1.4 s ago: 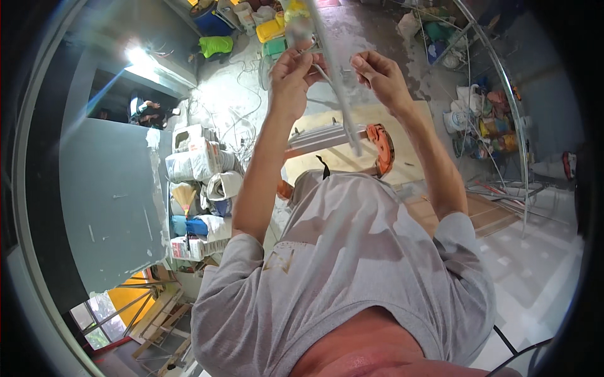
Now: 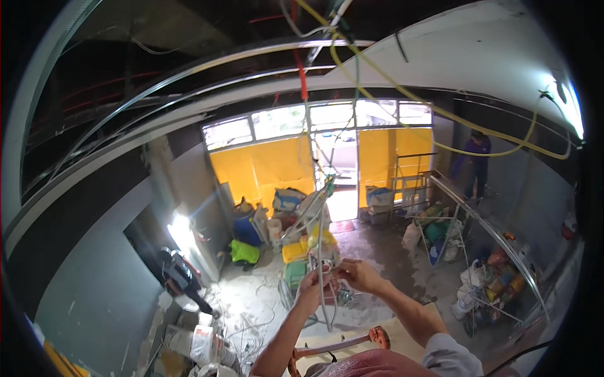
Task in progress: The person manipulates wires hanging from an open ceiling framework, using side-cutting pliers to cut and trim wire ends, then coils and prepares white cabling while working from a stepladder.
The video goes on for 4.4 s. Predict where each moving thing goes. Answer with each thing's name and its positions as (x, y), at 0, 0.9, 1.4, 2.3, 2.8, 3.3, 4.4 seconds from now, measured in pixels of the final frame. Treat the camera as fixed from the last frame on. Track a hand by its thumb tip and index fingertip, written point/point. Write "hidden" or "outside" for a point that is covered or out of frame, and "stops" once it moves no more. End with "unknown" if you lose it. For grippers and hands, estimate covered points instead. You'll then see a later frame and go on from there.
white electrical cable: (328, 325) (274, 319) (238, 282) (313, 323) (319, 323) (328, 325) (331, 326)
left hand: (329, 275)/(330, 267) (331, 280)/(332, 272) (322, 279)/(324, 271) (317, 284)/(317, 278) (318, 288)/(318, 283) (319, 291)/(319, 285) (321, 291)/(321, 285)
right hand: (341, 275)/(339, 273) (397, 294)/(397, 292) outside (407, 363)/(405, 369) (436, 194)/(431, 180) outside outside

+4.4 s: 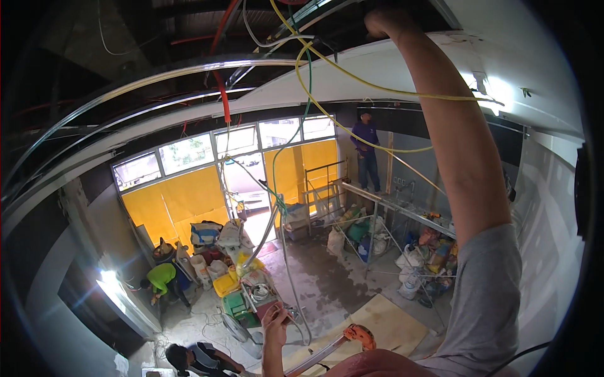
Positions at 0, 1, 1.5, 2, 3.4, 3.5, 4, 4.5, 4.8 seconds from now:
white electrical cable: (309, 339) (297, 343) (293, 342) (302, 336) (296, 334) (296, 335) (296, 333) (305, 333) (323, 332)
red and black pliers: hidden hidden hidden hidden hidden (353, 23) (355, 53) (379, 125) (406, 212)
left hand: (284, 311)/(281, 305) (287, 311)/(281, 303) (281, 313)/(277, 307) (285, 311)/(282, 306) (273, 302)/(270, 295) (272, 301)/(269, 294) (275, 299)/(271, 293) (271, 291)/(267, 283) (273, 283)/(268, 276)
right hand: (364, 2)/(367, 4) outside/(354, 0) (342, 1)/(343, 0) outside outside outside (350, 19)/(347, 36) (383, 114)/(375, 119) (404, 222)/(390, 219)

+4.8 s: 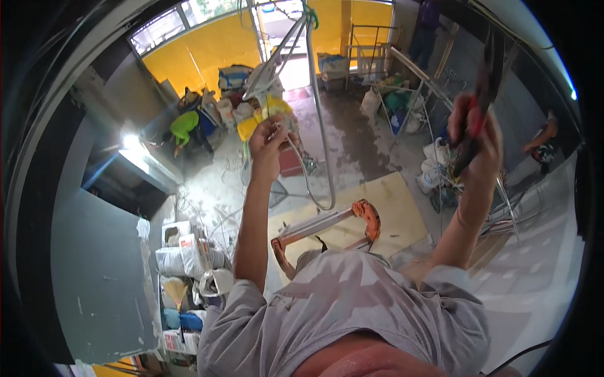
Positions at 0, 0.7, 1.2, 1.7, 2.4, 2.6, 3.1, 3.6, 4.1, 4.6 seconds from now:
white electrical cable: (330, 204) (337, 230) (348, 228) (333, 247) (390, 236) (383, 239) (363, 237) (347, 241) (312, 255) (306, 256)
red and black pliers: (481, 99) (340, 196) (325, 195) (332, 190) (333, 181) (332, 178) (366, 183) (350, 195) (333, 195) (329, 188)
left hand: (286, 128)/(283, 119) (304, 141)/(299, 131) (300, 149)/(296, 139) (304, 159)/(300, 151) (314, 178)/(310, 171) (312, 174)/(309, 167) (306, 168)/(301, 163) (308, 164)/(303, 156) (311, 168)/(305, 158) (314, 170)/(307, 160)
right hand: (475, 108)/(457, 95) (339, 211)/(329, 203) (330, 209)/(320, 206) (339, 207)/(328, 201) (337, 196)/(329, 191) (337, 196)/(330, 190) (374, 182)/(354, 183) (352, 207)/(342, 199) (337, 207)/(333, 208) (332, 201)/(329, 202)

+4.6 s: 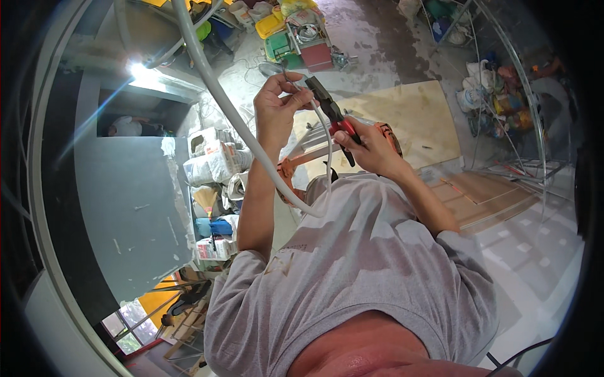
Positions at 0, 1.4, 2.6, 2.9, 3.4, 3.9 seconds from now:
white electrical cable: (300, 205) (248, 222) (298, 202) (302, 200) (247, 201) (264, 211)
red and black pliers: (334, 115) (366, 85) (347, 63) (323, 78) (337, 64) (358, 91)
left hand: (311, 93)/(301, 79) (315, 100)/(297, 80) (327, 100)/(322, 89) (325, 100)/(321, 89) (322, 89)/(325, 86) (329, 97)/(327, 92)
right hand: (336, 134)/(335, 131) (356, 96)/(358, 99) (339, 86)/(338, 62) (331, 83)/(322, 67) (339, 82)/(338, 68) (341, 97)/(345, 94)

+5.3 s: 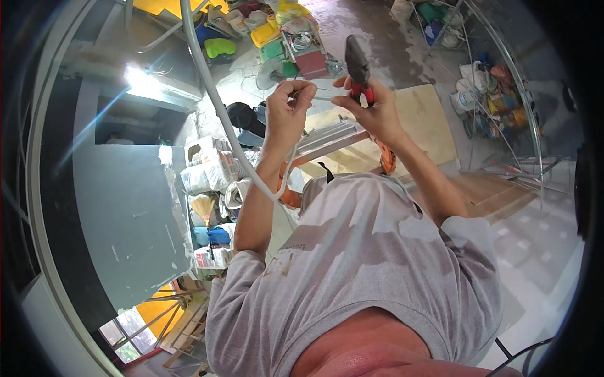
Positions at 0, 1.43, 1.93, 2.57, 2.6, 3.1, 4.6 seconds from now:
white electrical cable: (266, 192) (263, 197) (242, 208) (220, 213) (221, 212) (222, 211) (206, 199)
red and black pliers: (360, 79) (366, 99) (362, 70) (347, 75) (347, 75) (342, 82) (351, 97)
left hand: (315, 89)/(311, 88) (306, 93)/(302, 91) (314, 103)/(312, 101) (332, 115)/(332, 113) (332, 115)/(333, 113) (318, 96)/(331, 98) (331, 122)/(332, 118)
right hand: (336, 99)/(347, 88) (378, 111)/(377, 107) (369, 86)/(373, 79) (354, 82)/(343, 66) (355, 82)/(344, 66) (358, 81)/(342, 70) (345, 116)/(345, 108)

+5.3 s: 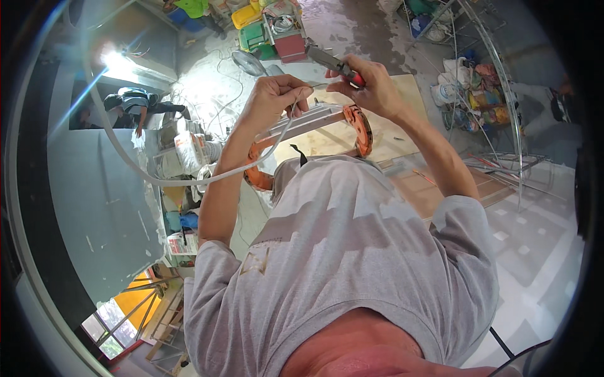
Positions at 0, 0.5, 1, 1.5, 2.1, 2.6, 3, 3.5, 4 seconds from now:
white electrical cable: (164, 183) (164, 181) (168, 183) (160, 181) (159, 173) (153, 187) (157, 183) (161, 169) (182, 165)
red and black pliers: (343, 70) (332, 75) (342, 68) (355, 83) (353, 92) (352, 79) (348, 77) (347, 80) (351, 67)
left hand: (308, 91)/(310, 94) (307, 95)/(309, 96) (303, 99)/(303, 98) (296, 89)/(299, 90) (296, 94)/(298, 89) (289, 85)/(293, 85) (293, 87)/(296, 87) (285, 80)/(295, 79) (276, 85)/(279, 78)
right hand: (333, 89)/(334, 72) (329, 88)/(330, 77) (347, 91)/(345, 85) (371, 91)/(362, 76) (365, 99)/(369, 94) (372, 87)/(361, 72) (368, 83)/(359, 67) (358, 90)/(364, 85) (362, 79)/(365, 76)

